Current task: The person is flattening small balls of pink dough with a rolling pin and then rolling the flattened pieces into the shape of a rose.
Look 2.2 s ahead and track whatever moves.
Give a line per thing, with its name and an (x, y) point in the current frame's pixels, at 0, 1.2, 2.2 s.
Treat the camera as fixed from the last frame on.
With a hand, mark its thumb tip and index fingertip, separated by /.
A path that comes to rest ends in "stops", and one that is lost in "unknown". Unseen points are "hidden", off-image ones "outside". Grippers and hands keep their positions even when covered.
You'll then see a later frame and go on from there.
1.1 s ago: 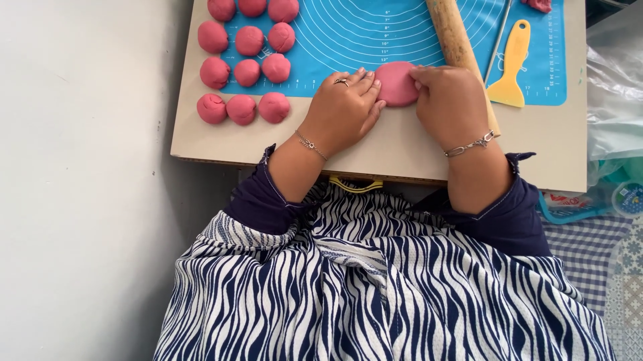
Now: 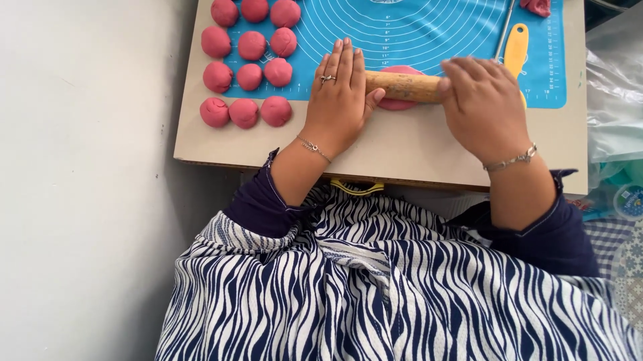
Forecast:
wooden rolling pin: (412, 87) (403, 102) (398, 118)
left hand: (382, 88)/(360, 50) (371, 129)/(350, 83) (371, 162)/(351, 113)
right hand: (443, 79)/(443, 59) (437, 114)/(452, 70) (424, 140)/(447, 99)

